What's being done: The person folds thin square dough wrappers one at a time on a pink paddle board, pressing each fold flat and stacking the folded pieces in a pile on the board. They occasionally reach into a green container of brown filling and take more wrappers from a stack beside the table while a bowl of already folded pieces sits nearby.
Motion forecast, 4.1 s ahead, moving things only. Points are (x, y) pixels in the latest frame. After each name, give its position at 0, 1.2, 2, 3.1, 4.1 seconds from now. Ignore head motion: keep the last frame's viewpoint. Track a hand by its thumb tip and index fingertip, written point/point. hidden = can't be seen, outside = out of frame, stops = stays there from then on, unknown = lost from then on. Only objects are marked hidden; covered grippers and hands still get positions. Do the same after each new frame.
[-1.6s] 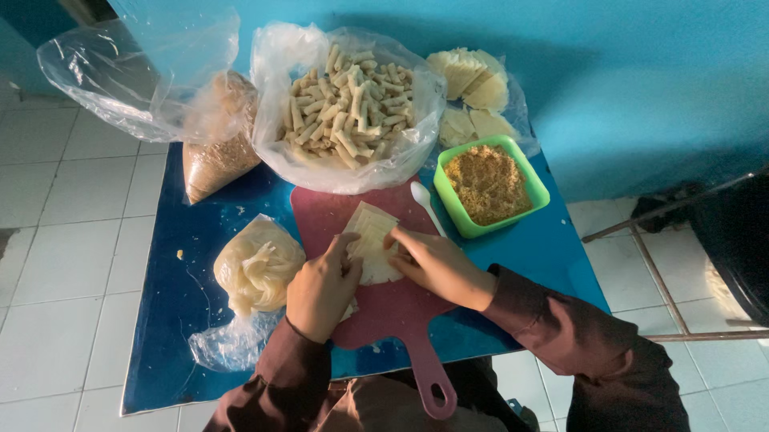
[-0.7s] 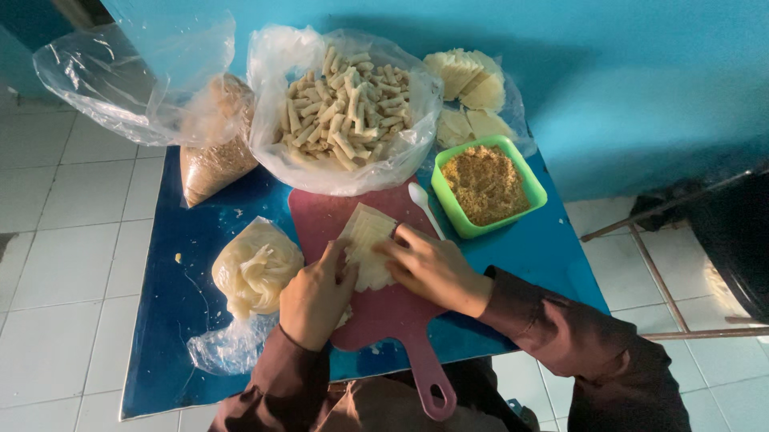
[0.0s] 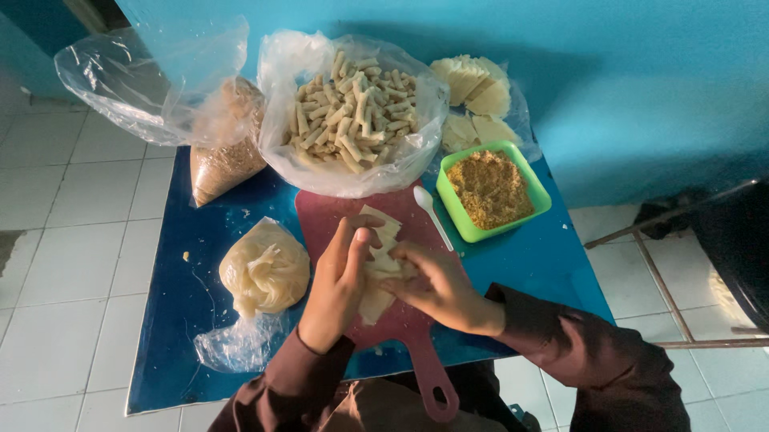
small stack of dough wrappers: (377, 292) (395, 280) (381, 286) hidden hidden
thin dough wrapper: hidden (383, 256) (415, 245) (386, 271) (382, 274)
left hand: (366, 232)/(376, 224) (392, 291)/(388, 250) (353, 271)/(384, 260) (373, 281)/(373, 251) (376, 297)/(363, 261)
right hand: (385, 290)/(388, 263) (408, 256)/(401, 261) (434, 226)/(434, 221) (407, 278)/(391, 264) (407, 293)/(391, 269)

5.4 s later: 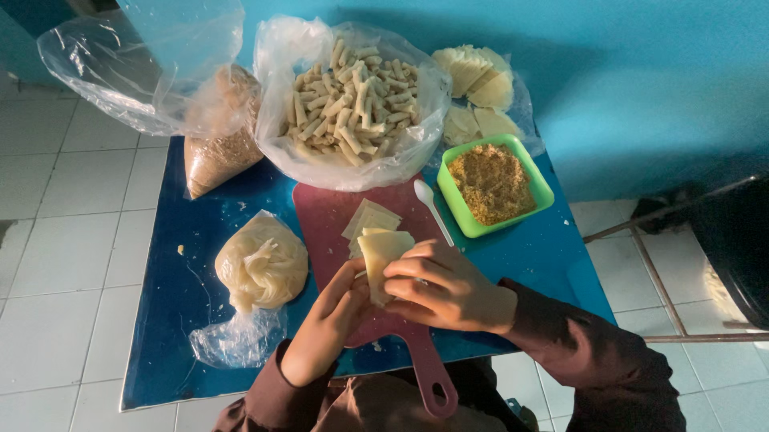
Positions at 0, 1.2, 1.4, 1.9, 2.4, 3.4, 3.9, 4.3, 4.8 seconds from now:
small stack of dough wrappers: (382, 259) (353, 323) (353, 349) hidden hidden (380, 287) (387, 271) (382, 273) (388, 267)
thin dough wrapper: hidden (414, 243) (388, 274) (385, 285) (386, 283) (395, 305) hidden hidden hidden
left hand: (358, 287)/(377, 268) (350, 277)/(365, 272) (382, 279)/(394, 288) (372, 283)/(366, 268) (372, 280)/(370, 267) (381, 294)/(371, 250) (373, 280)/(382, 275) (370, 280)/(382, 268) (388, 289)/(386, 264)
right hand: (395, 310)/(391, 289) (436, 222)/(427, 226) (404, 295)/(398, 287) (406, 285)/(409, 270) (403, 284)/(402, 263) (398, 301)/(391, 286) (400, 313)/(396, 293) (404, 304)/(401, 292) (418, 268)/(411, 265)

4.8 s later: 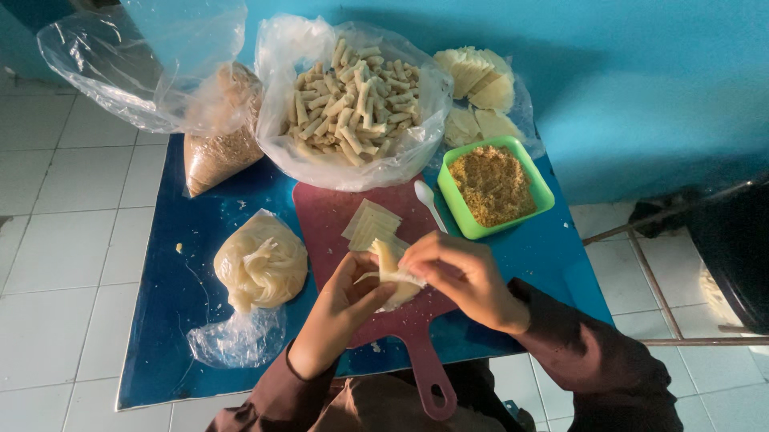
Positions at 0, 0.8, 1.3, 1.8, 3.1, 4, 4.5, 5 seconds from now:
small stack of dough wrappers: (387, 268) (352, 342) hidden hidden hidden hidden hidden hidden
thin dough wrapper: (400, 278) (392, 280) (389, 291) stops
left hand: (387, 290)/(385, 264) (381, 287)/(380, 281) (374, 292)/(365, 262) (376, 292)/(366, 269) (388, 329)/(376, 310) (377, 327)/(385, 304) (374, 330)/(383, 302) (368, 326)/(373, 300)
right hand: (418, 269)/(411, 266) (415, 266)/(400, 232) (404, 287)/(402, 267) (404, 294)/(398, 276) (406, 295)/(395, 279) (414, 297)/(396, 275) stops

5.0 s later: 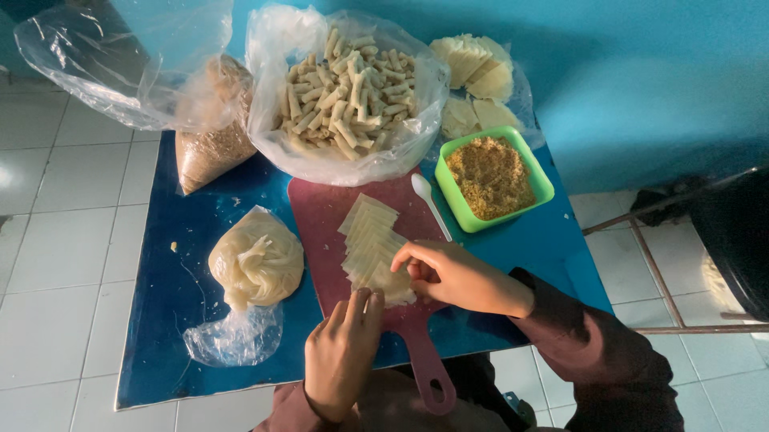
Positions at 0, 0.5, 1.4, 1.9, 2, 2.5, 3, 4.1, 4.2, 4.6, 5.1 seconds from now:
small stack of dough wrappers: hidden hidden hidden hidden hidden hidden (381, 312) (383, 264) (382, 263) (377, 256) (384, 254)
thin dough wrapper: (392, 287) (390, 287) (393, 292) (393, 296) (393, 298) (379, 300) hidden hidden hidden hidden hidden
left hand: (368, 321)/(372, 295) (359, 323)/(370, 295) (359, 320)/(370, 280) (360, 322)/(369, 286) (363, 322)/(372, 287) (367, 323)/(347, 299) (396, 311)/(383, 285) (370, 285)/(380, 257) (375, 286)/(382, 256) (373, 281)/(376, 251) (392, 298)/(383, 249)
right hand: (414, 290)/(398, 270) (415, 287)/(397, 270) (418, 291)/(396, 277) (415, 295)/(397, 279) (413, 293)/(403, 280) (395, 304)/(383, 286) (395, 361)/(358, 288) (394, 308)/(390, 285) (396, 309)/(394, 287) (399, 292)/(393, 282) (396, 286)/(400, 277)

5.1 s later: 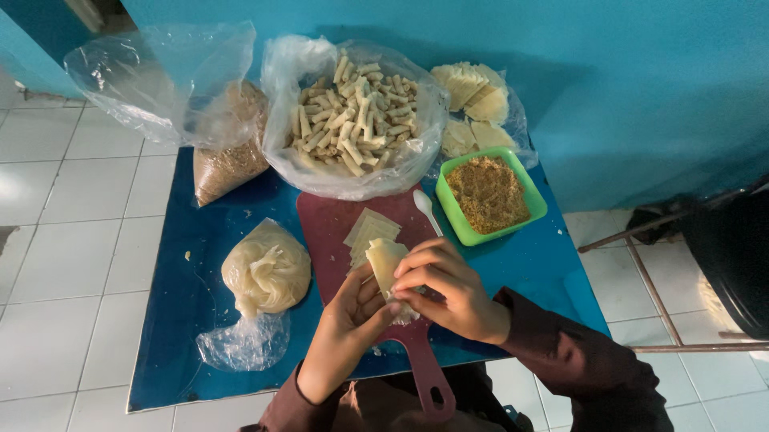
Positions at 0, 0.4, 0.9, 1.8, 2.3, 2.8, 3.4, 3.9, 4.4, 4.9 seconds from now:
small stack of dough wrappers: (386, 266) (378, 294) (359, 342) hidden hidden hidden (397, 315) (460, 130) (466, 128) (466, 128)
thin dough wrapper: hidden (405, 270) (398, 294) (391, 303) (389, 305) (386, 306) (389, 304) stops
left hand: (394, 309)/(385, 261) (360, 292)/(375, 282) (362, 281)/(391, 274) (374, 308)/(370, 285) (375, 311)/(361, 283) (371, 319)/(357, 284) (385, 296)/(367, 255) (360, 291)/(365, 270) (269, 279)/(254, 255) (337, 297)/(346, 279)
right hand: (398, 297)/(401, 288) (435, 240)/(425, 237) (417, 271)/(412, 266) (401, 306)/(397, 279) (399, 309)/(393, 277) (400, 312)/(388, 296) (397, 318)/(386, 293) (468, 121)/(461, 106) (434, 222)/(436, 212) (434, 232)/(439, 224)

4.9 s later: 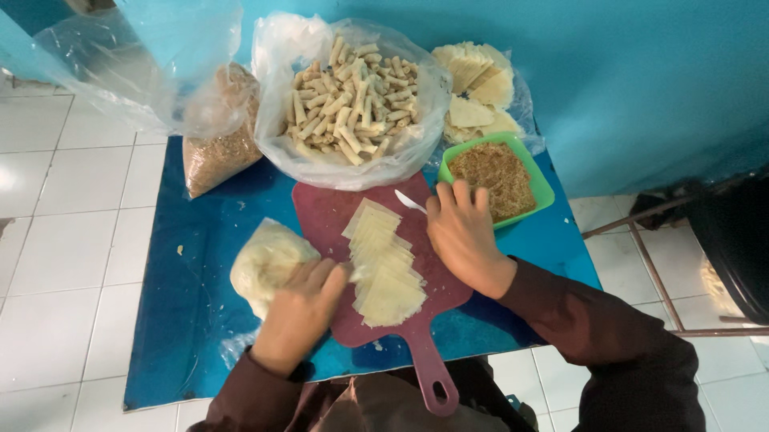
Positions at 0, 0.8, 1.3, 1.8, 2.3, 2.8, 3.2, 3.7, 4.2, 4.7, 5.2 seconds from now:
white plastic spoon: (416, 204) (410, 258) (419, 270) (416, 272) (398, 296) (388, 295) (390, 288) (397, 283) (397, 270) (399, 279) (395, 260)
plastic bag of pale paste: (272, 266) (280, 285) (280, 285) (279, 286) (279, 288) (278, 287) (269, 283) (271, 290) stops
left hand: (337, 289)/(346, 271) (374, 298)/(363, 290) (362, 301)/(379, 267) (362, 311)/(374, 286) (361, 316)/(373, 295) (359, 322)/(371, 293) (328, 325)/(341, 296) (273, 299)/(211, 298) (385, 338)/(387, 305) stops
right hand: (436, 221)/(441, 213) (416, 281)/(424, 274) (438, 282)/(432, 272) (434, 287)/(428, 269) (430, 333)/(409, 297) (411, 348)/(397, 310) (422, 323)/(398, 294) (434, 295)/(407, 280) (432, 282)/(403, 267) (432, 287)/(409, 278) (425, 271)/(400, 260)

